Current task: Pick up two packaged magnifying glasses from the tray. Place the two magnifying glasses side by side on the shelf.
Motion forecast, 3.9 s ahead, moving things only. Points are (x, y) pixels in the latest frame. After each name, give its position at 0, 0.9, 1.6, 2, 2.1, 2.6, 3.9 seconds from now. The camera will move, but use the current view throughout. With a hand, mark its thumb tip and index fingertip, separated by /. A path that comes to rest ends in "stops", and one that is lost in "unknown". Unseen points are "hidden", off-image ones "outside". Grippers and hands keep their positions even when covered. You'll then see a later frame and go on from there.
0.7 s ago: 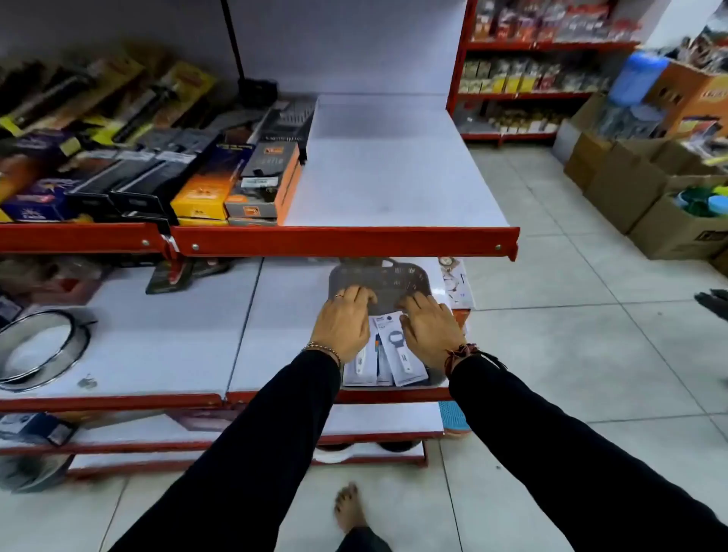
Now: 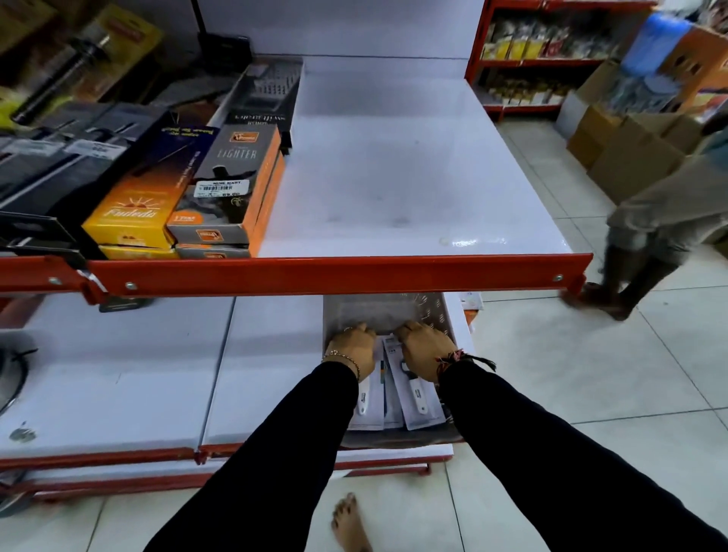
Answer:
packaged white-handled magnifying glass: (366, 387) (364, 388) (349, 223) (318, 169) (322, 184) (338, 208) (334, 216)
packaged white-handled magnifying glass: (414, 385) (438, 389) (486, 209) (428, 193) (424, 200) (409, 208) (422, 223)
left hand: (365, 356)/(368, 339) (363, 342)/(374, 320) (333, 93)/(367, 78) (315, 82)/(326, 81) (315, 102)/(326, 103) (336, 162)/(346, 152) (376, 357)/(377, 349)
right hand: (410, 348)/(396, 330) (461, 347)/(433, 321) (535, 85)/(485, 68) (449, 120)/(426, 117) (440, 134)/(420, 133) (421, 151)/(402, 152) (421, 357)/(436, 366)

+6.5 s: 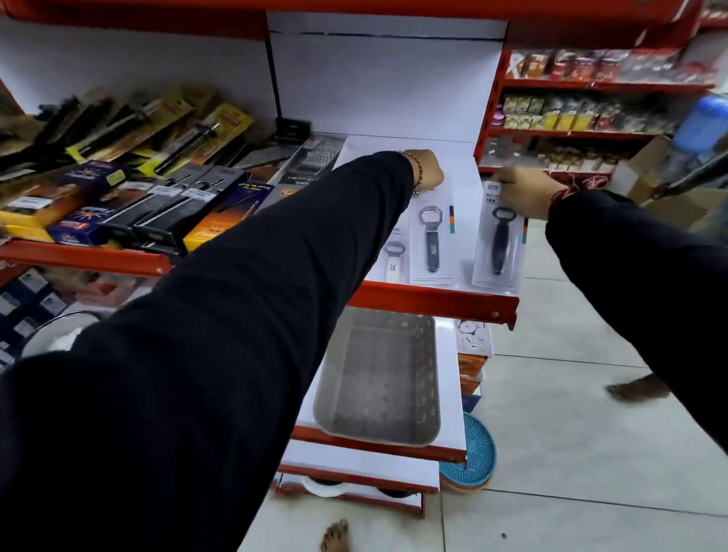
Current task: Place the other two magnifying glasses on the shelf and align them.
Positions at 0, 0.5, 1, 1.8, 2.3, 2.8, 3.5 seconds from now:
packaged dark flat-handled magnifying glass: (431, 234) (436, 260) (434, 263) (434, 267) (433, 262) (441, 261) (423, 258)
packaged black oval-handled magnifying glass: (500, 236) (481, 261) (475, 271) (475, 271) (475, 271) (479, 265) (464, 265)
left hand: (433, 173)/(433, 176) (426, 221)/(437, 224) (415, 217)/(431, 209) (333, 260)/(346, 231) (351, 249)/(358, 223) (458, 279)/(442, 261) (428, 278)/(426, 247)
right hand: (510, 190)/(500, 189) (478, 223)/(459, 218) (468, 217)/(460, 211) (383, 265)/(388, 238) (398, 251)/(404, 223) (485, 269)/(473, 246) (461, 273)/(460, 245)

